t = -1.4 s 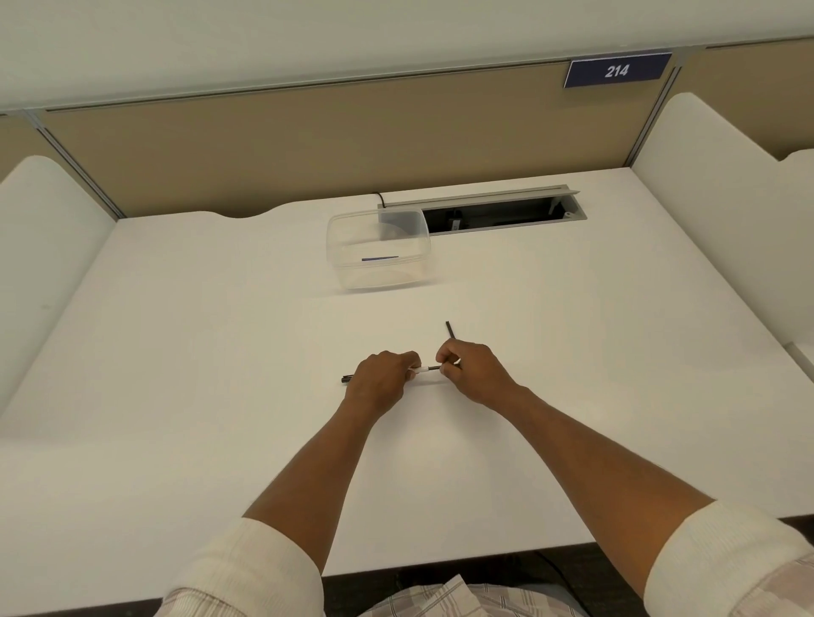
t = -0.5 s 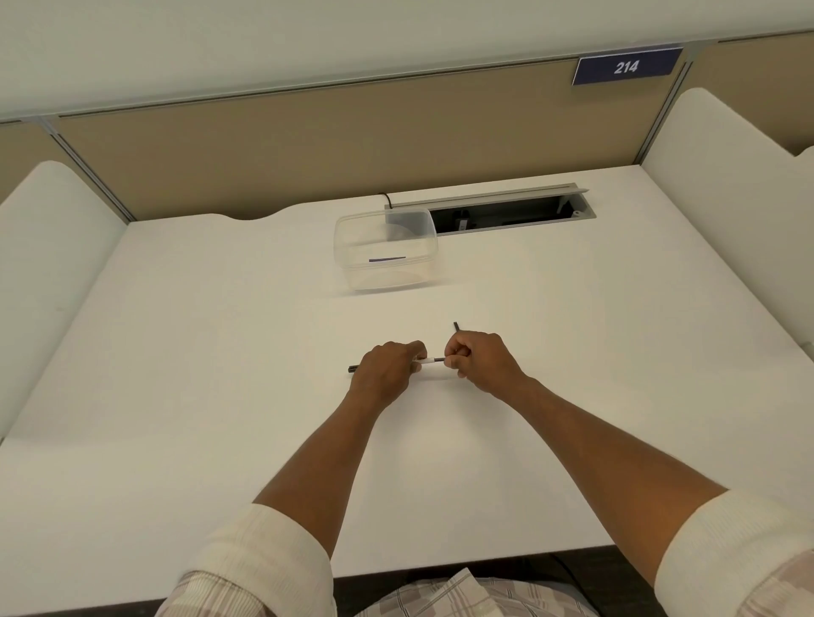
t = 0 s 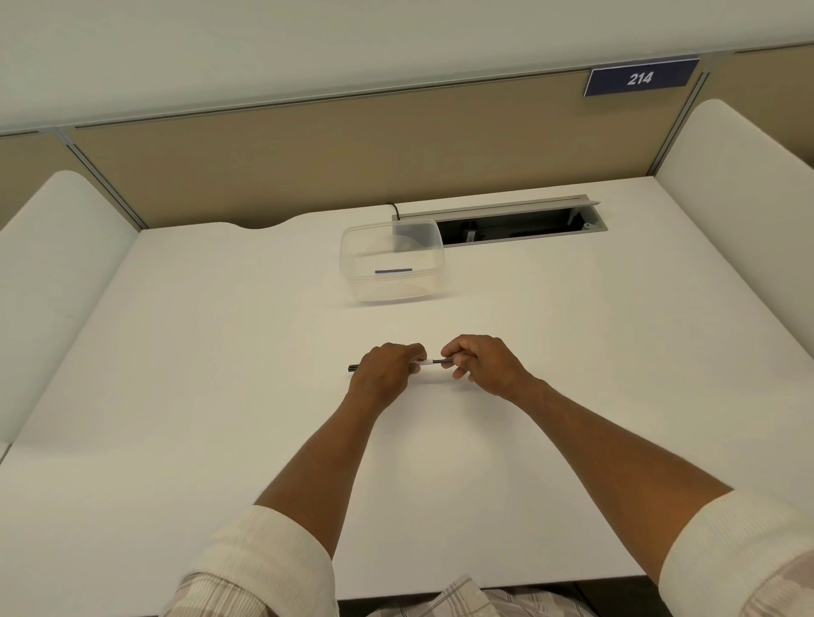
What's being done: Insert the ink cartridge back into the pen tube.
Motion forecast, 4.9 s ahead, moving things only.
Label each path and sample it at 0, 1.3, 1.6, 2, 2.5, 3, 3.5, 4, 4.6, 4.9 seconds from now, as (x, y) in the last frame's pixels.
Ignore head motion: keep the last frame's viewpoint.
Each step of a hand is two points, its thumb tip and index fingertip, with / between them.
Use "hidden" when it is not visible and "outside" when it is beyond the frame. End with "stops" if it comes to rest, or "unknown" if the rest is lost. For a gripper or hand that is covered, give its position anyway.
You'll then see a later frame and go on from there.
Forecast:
white pen tube with black cap: (396, 365) (384, 346) (379, 350) (383, 353) (394, 368) (400, 378) (404, 389) stops
short black pen piece: hidden (464, 340) (462, 346) (464, 339) (453, 354) (453, 366) (456, 380) (455, 383) (452, 389) (454, 389)
left hand: (408, 361)/(418, 358) (405, 337)/(403, 331) (400, 341)/(400, 336) (405, 346)/(405, 343) (417, 360)/(419, 354) (423, 371)/(424, 366) (427, 384)/(429, 379) (425, 385)/(430, 382) stops
right hand: (462, 358)/(448, 358) (458, 350)/(472, 346) (471, 351)/(473, 351) (477, 346)/(475, 348) (469, 359)/(449, 355) (469, 371)/(449, 368) (470, 382)/(453, 382) (469, 385)/(456, 385) (467, 390)/(453, 390) (457, 390)/(448, 389)

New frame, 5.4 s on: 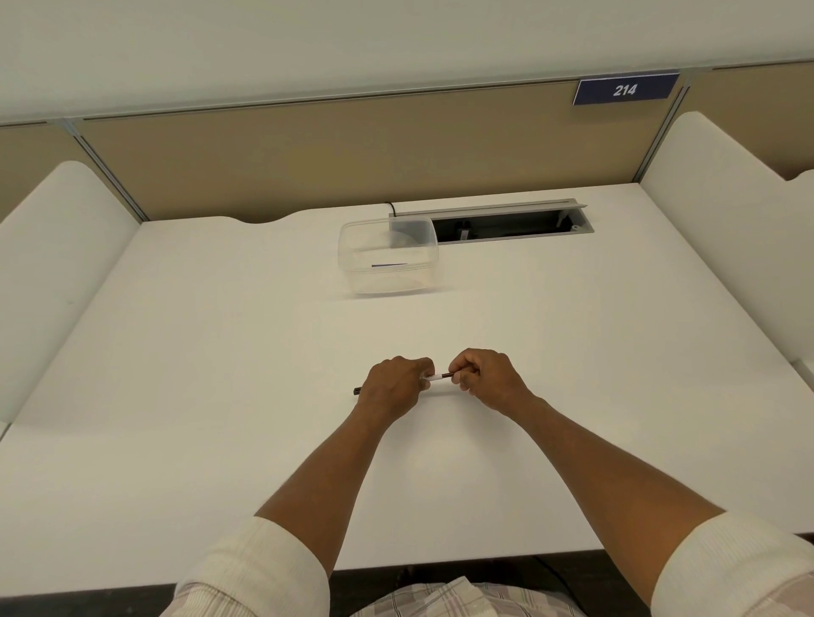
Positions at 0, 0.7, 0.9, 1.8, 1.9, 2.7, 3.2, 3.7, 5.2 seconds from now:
white pen tube with black cap: (399, 383) (406, 387) (404, 390) (403, 386) (403, 386) (406, 381) (407, 370) (409, 370) (404, 365)
left hand: (422, 377)/(425, 375) (427, 379)/(430, 377) (421, 380)/(425, 383) (412, 380)/(424, 381) (409, 379)/(424, 381) (415, 378)/(423, 380) (426, 365)/(425, 369) (418, 368)/(433, 372) (413, 362)/(424, 368)
right hand: (466, 378)/(455, 376) (460, 385)/(454, 384) (455, 387)/(452, 386) (451, 385)/(448, 385) (448, 385)/(449, 385) (454, 377)/(463, 392) (452, 360)/(455, 379) (452, 355)/(459, 375) (445, 351)/(452, 371)

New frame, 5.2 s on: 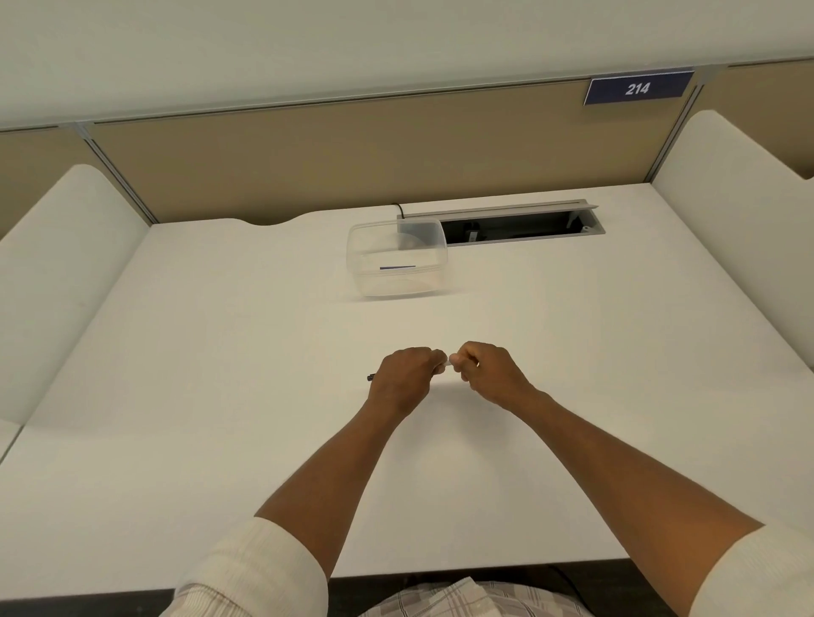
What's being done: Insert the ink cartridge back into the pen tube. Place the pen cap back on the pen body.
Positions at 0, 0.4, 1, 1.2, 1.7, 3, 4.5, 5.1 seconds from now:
white pen tube with black cap: (413, 369) (418, 368) (418, 366) (420, 363) (418, 362) (422, 349) (457, 342) (458, 349)
left hand: (423, 366)/(434, 372) (430, 364)/(439, 370) (432, 358)/(439, 366) (434, 356)/(440, 364) (431, 355)/(440, 359) (433, 346)/(439, 354) (449, 342)/(449, 306) (449, 342)/(454, 308)
right hand: (455, 355)/(463, 375) (461, 346)/(472, 378) (467, 351)/(472, 371) (468, 346)/(475, 370) (462, 355)/(469, 365) (465, 345)/(468, 367) (471, 376)/(470, 369) (463, 380)/(468, 367)

